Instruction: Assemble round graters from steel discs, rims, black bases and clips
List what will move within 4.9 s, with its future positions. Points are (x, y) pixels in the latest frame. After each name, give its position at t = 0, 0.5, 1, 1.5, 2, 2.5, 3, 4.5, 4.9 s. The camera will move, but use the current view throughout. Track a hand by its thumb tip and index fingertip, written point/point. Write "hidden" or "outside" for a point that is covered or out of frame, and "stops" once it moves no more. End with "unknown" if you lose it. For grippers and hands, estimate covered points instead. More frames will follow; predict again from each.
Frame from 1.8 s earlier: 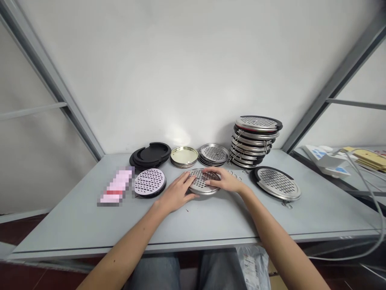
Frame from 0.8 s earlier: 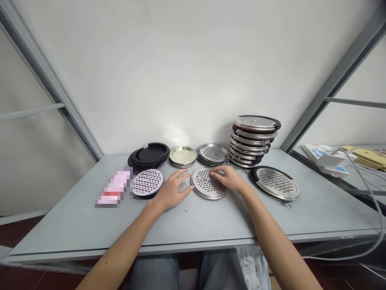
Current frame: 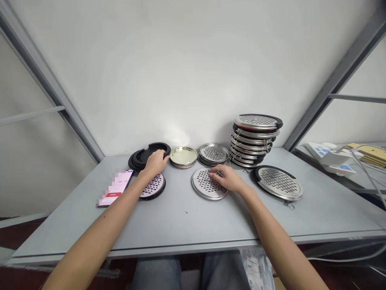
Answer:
round black plastic base: (154, 151) (156, 152) (163, 151) (180, 153) (190, 164) (206, 173) (197, 175) (187, 187) (187, 187)
left hand: (168, 156)/(166, 154) (167, 161)/(168, 155) (171, 157)/(172, 152) (178, 166)/(183, 160) (180, 180)/(187, 176) (188, 191)/(188, 170) (178, 186)/(181, 173) (193, 205)/(191, 181) (190, 206)/(193, 184)
right hand: (211, 174)/(208, 174) (210, 174)/(208, 174) (210, 174)/(208, 174) (210, 175)/(209, 173) (216, 162)/(209, 160) (219, 159)/(216, 160) (213, 165)/(211, 164) (206, 173)/(203, 171) (208, 175)/(208, 170)

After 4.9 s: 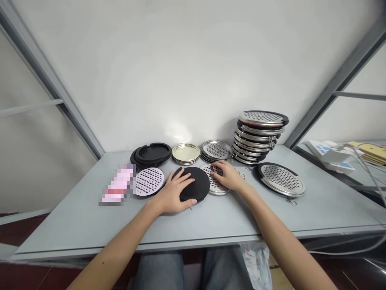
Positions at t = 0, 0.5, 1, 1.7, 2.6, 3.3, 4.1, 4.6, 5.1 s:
perforated steel disc with rim: (216, 180) (217, 180) (217, 180) (223, 167) (211, 178) (203, 185) (201, 183) stops
round black plastic base: (192, 184) (192, 185) (192, 185) (192, 186) (194, 190) (191, 192) (191, 189) (193, 189) (196, 187)
left hand: (195, 202)/(197, 180) (197, 205)/(198, 181) (197, 205)/(198, 182) (197, 206)/(196, 184) (198, 211)/(197, 171) (197, 207)/(193, 170) (196, 198)/(190, 170) (195, 197)/(190, 170) (194, 196)/(187, 167)
right hand: (212, 172)/(211, 166) (214, 170)/(220, 167) (213, 170)/(221, 160) (232, 154)/(235, 150) (218, 162)/(217, 160) (209, 170)/(207, 167) (207, 174)/(204, 169) (203, 180)/(200, 165) (215, 197)/(205, 169)

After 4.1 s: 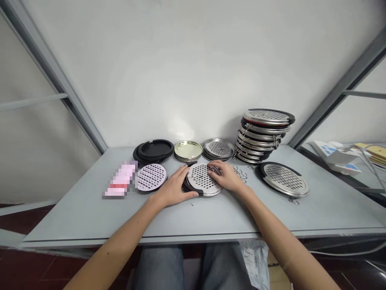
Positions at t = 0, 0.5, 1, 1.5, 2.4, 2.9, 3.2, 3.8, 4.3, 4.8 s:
right hand: (209, 171)/(206, 167) (205, 178)/(202, 163) (216, 194)/(207, 166) (212, 194)/(206, 165) (213, 191)/(207, 165) (211, 192)/(206, 166) (210, 192)/(204, 167) (212, 194)/(204, 169) (210, 193)/(203, 169) (205, 190)/(201, 168)

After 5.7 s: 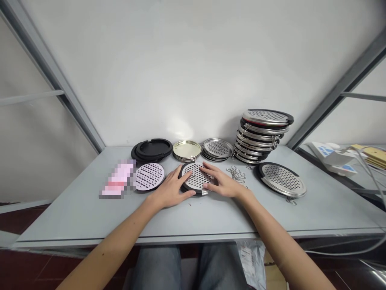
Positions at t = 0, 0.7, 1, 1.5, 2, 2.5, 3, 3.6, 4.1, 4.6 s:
perforated steel disc with rim: (198, 179) (199, 179) (199, 178) (198, 178) (197, 175) (198, 173) (205, 161) hidden hidden hidden
round black plastic base: (197, 183) (197, 183) (198, 182) (197, 182) (196, 180) (195, 179) (201, 168) (201, 176) (199, 183) (200, 181)
left hand: (194, 193)/(192, 171) (194, 193)/(192, 170) (194, 193)/(192, 171) (195, 193)/(192, 171) (194, 195)/(190, 169) (195, 186)/(193, 171) (192, 181)/(184, 158) (196, 200)/(192, 162) (197, 205)/(195, 172) (198, 201)/(193, 173)

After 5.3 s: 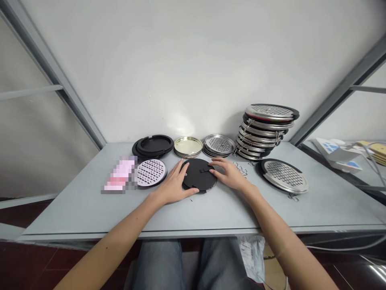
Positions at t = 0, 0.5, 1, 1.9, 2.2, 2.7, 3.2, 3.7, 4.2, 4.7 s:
small metal wire clip: hidden hidden hidden hidden hidden hidden (218, 160) (201, 159) (199, 160) (199, 163)
left hand: (197, 191)/(189, 162) (194, 186)/(197, 169) (194, 186)/(196, 172) (195, 185)/(198, 172) (195, 186)/(197, 172) (201, 167)/(203, 163) (201, 168)/(202, 164) (202, 167)/(202, 164) (195, 163)/(198, 166) (196, 162)/(199, 164)
right hand: (211, 170)/(208, 165) (212, 169)/(207, 167) (230, 160)/(225, 157) (224, 167)/(219, 165) (225, 166)/(221, 164) (221, 163)/(216, 162) (219, 156)/(218, 154) (203, 158)/(202, 156) (204, 158)/(201, 158) (204, 162)/(202, 162)

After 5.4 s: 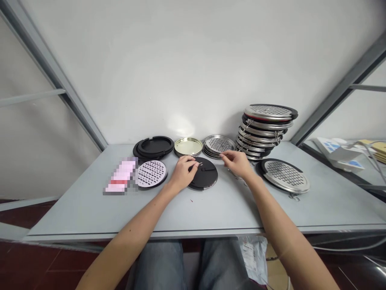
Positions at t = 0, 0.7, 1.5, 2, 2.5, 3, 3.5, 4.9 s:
small metal wire hook: hidden hidden hidden hidden hidden (219, 167) (221, 168) (211, 166)
left hand: (197, 164)/(200, 165) (196, 167)/(198, 169) (198, 162)/(199, 163) (201, 162)/(202, 163) (198, 156)/(200, 160) (196, 156)/(199, 161) (196, 156)/(198, 160) (204, 163)/(205, 164)
right hand: (221, 156)/(219, 157) (226, 163)/(221, 159) (222, 165)/(221, 166) (220, 165)/(220, 166) (220, 165)/(220, 167) (218, 167)/(220, 167) (221, 169)/(221, 168) (212, 165)/(213, 167)

